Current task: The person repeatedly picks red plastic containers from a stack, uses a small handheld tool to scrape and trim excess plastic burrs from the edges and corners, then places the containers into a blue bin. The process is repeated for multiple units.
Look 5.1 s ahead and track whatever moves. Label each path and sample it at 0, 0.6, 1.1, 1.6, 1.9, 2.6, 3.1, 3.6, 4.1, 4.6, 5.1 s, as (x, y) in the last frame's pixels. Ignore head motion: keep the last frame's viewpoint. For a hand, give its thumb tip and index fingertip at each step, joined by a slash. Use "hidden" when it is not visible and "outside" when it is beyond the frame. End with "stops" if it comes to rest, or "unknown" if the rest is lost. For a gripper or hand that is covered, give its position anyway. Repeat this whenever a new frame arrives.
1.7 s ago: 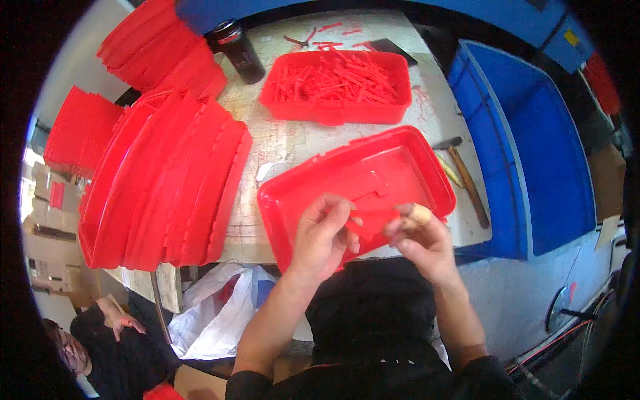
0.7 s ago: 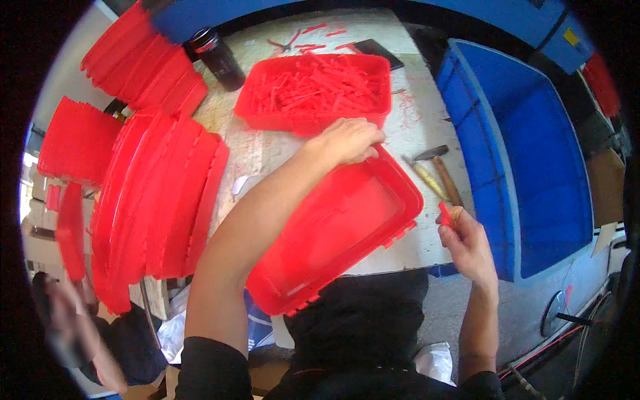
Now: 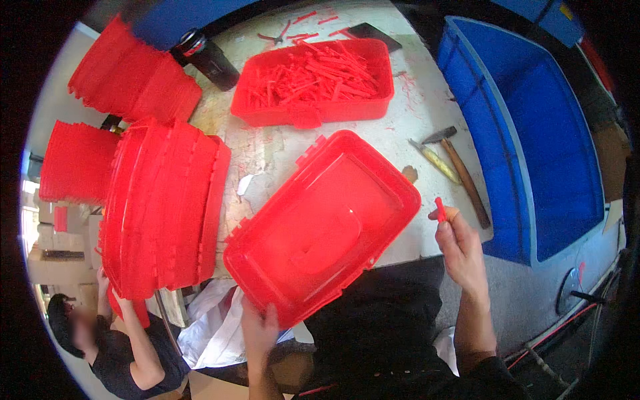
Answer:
red plastic toolbox lid: (322, 228) (328, 234) (365, 243) (360, 253) (363, 253) (362, 258) (358, 254) (354, 254) (352, 246) (330, 231) (313, 220)
small red plastic strip: (441, 211) hidden hidden (361, 170) (360, 178) (354, 171) (352, 169) hidden hidden hidden hidden
small red plastic strip: hidden hidden hidden hidden hidden hidden hidden hidden hidden (362, 57) (408, 244)
left hand: (271, 302)/(255, 283) (358, 151)/(365, 133) (345, 176)/(343, 166) (354, 180)/(342, 169) (348, 181)/(338, 173) (344, 179)/(338, 175) (342, 174)/(337, 170) (342, 171)/(337, 167) (356, 175)/(352, 168) (265, 173)/(254, 154) (412, 249)/(424, 245)
right hand: (439, 224)/(435, 219) (411, 164)/(412, 158) (380, 172)/(380, 169) (380, 179)/(381, 177) (368, 187)/(376, 187) (355, 179)/(365, 181) (358, 175)/(359, 181) (356, 171)/(353, 180) (369, 74)/(375, 73) (358, 60)/(364, 65) (407, 243)/(414, 212)

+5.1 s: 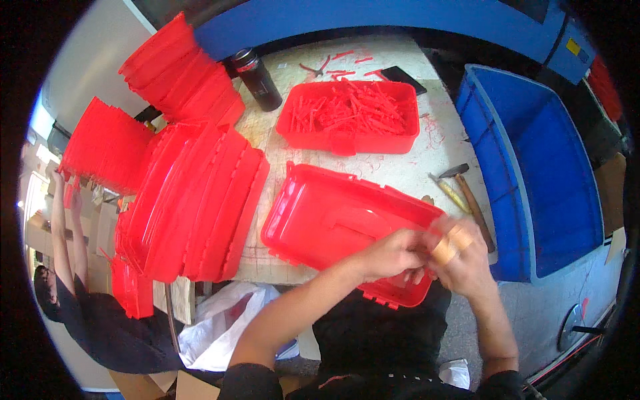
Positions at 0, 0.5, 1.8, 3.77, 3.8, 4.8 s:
red plastic toolbox lid: (348, 228) (354, 234) (341, 275) (353, 280) (353, 280) (357, 276)
small red plastic strip: (425, 255) (422, 348) (347, 199) (342, 202) (342, 200) (345, 194)
left hand: (428, 260)/(438, 259) (418, 207)/(415, 195) (334, 211)/(340, 199) (335, 206)/(331, 201) stops
right hand: (424, 254)/(433, 224) (434, 348)/(431, 342) (367, 215)/(363, 205) (344, 207)/(347, 211) (344, 207)/(348, 210) (347, 198)/(352, 204)

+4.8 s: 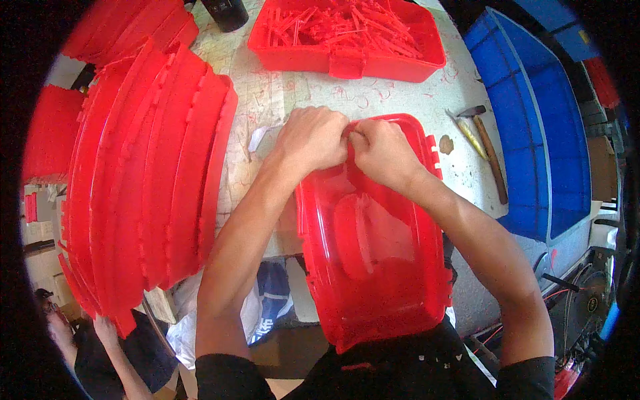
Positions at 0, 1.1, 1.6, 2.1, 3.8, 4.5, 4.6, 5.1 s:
red plastic toolbox lid: (372, 235) (370, 234) (340, 231) (387, 152) (384, 201) (370, 207) (367, 212) (365, 211)
yellow-handled trimming knife: (468, 135) (468, 135) (460, 117) (486, 181) (462, 243) (469, 172) (468, 169) (475, 190)
left hand: (337, 142)/(331, 138) (339, 139)/(336, 130) (299, 132)/(292, 126) (331, 116)/(323, 94) (403, 147)/(388, 126) (409, 145)/(395, 129) (409, 145)/(396, 128) (408, 141)/(397, 122)
right hand: (354, 134)/(358, 142) (353, 132)/(361, 141) (457, 126)/(457, 124) (484, 177)/(477, 177) (462, 236)/(458, 246) (471, 175)/(475, 179) (473, 173)/(477, 178) (479, 193)/(482, 199)

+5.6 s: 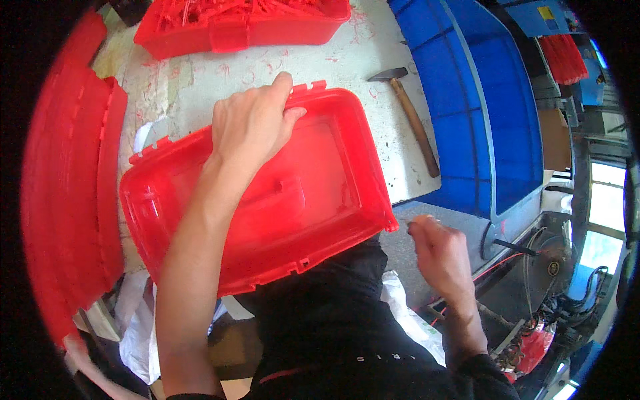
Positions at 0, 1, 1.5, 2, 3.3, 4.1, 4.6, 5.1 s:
red plastic toolbox lid: (262, 190) (247, 205) (275, 163) (276, 162) (261, 173) (263, 174) (266, 168) (255, 161)
yellow-handled trimming knife: (411, 226) (399, 209) (375, 142) (368, 139) (392, 126) (400, 182) (406, 226) (381, 175)
left hand: (299, 111)/(280, 91) (173, 236)/(186, 226) (302, 102)/(285, 80) (298, 99)/(270, 95) (297, 104)/(284, 91) (293, 101)/(283, 85) (288, 102)/(275, 87) (273, 106)/(262, 93)
right hand: (417, 227)/(417, 225) (396, 212)/(387, 202) (385, 139)/(368, 154) (372, 135)/(365, 161) (398, 130)/(406, 138) (405, 190)/(410, 194) (413, 234)/(412, 233) (371, 178)/(378, 177)

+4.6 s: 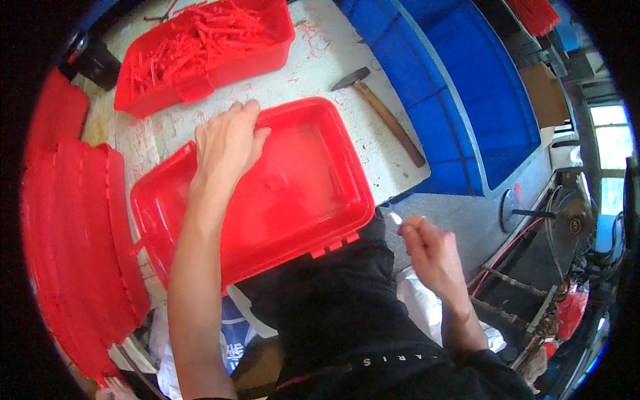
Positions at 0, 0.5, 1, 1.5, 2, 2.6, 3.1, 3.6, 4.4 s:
red plastic toolbox lid: (256, 195) (246, 190) (231, 191) (249, 207) (148, 176) (255, 232) (270, 199) (256, 224) (257, 230)
small red plastic strip: hidden hidden hidden hidden hidden hidden hidden (313, 201) (292, 146)
yellow-handled trimming knife: (399, 221) (363, 177) (348, 154) (409, 186) (391, 145) stops
left hand: (262, 131)/(246, 120) (249, 138)/(237, 128) (225, 145)/(211, 126) (235, 155)/(228, 145) (84, 228)/(73, 185) (237, 307)/(226, 299) (183, 331)/(170, 323) (269, 179)/(282, 152) (181, 175)/(158, 164)
right hand: (404, 228)/(406, 227) (354, 183)/(362, 180) (350, 164)/(357, 156) (394, 185)/(399, 183) (358, 184)/(344, 133) (382, 202)/(364, 172) (329, 174)/(314, 161) (335, 214)/(334, 196) (305, 153)/(303, 153)

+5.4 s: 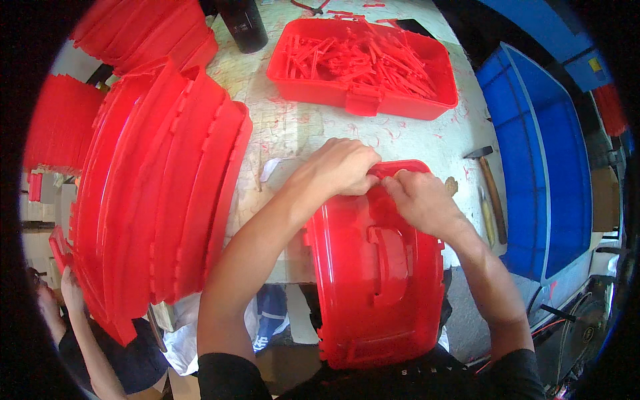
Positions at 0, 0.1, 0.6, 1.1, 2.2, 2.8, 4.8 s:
red plastic toolbox lid: (378, 265) (379, 265) (378, 267) (381, 267) (378, 262) (378, 259) (410, 229)
left hand: (371, 182)/(363, 172) (371, 182)/(363, 170) (379, 191)/(370, 170) (380, 185)/(364, 175) (341, 162)/(337, 134) (238, 296)/(240, 295) (402, 291)/(430, 253)
right hand: (390, 187)/(399, 187) (391, 183)/(398, 182) (406, 192)/(408, 185) (404, 190)/(407, 187) (432, 163)/(436, 161) (403, 200)/(390, 194) (497, 264)/(487, 259)

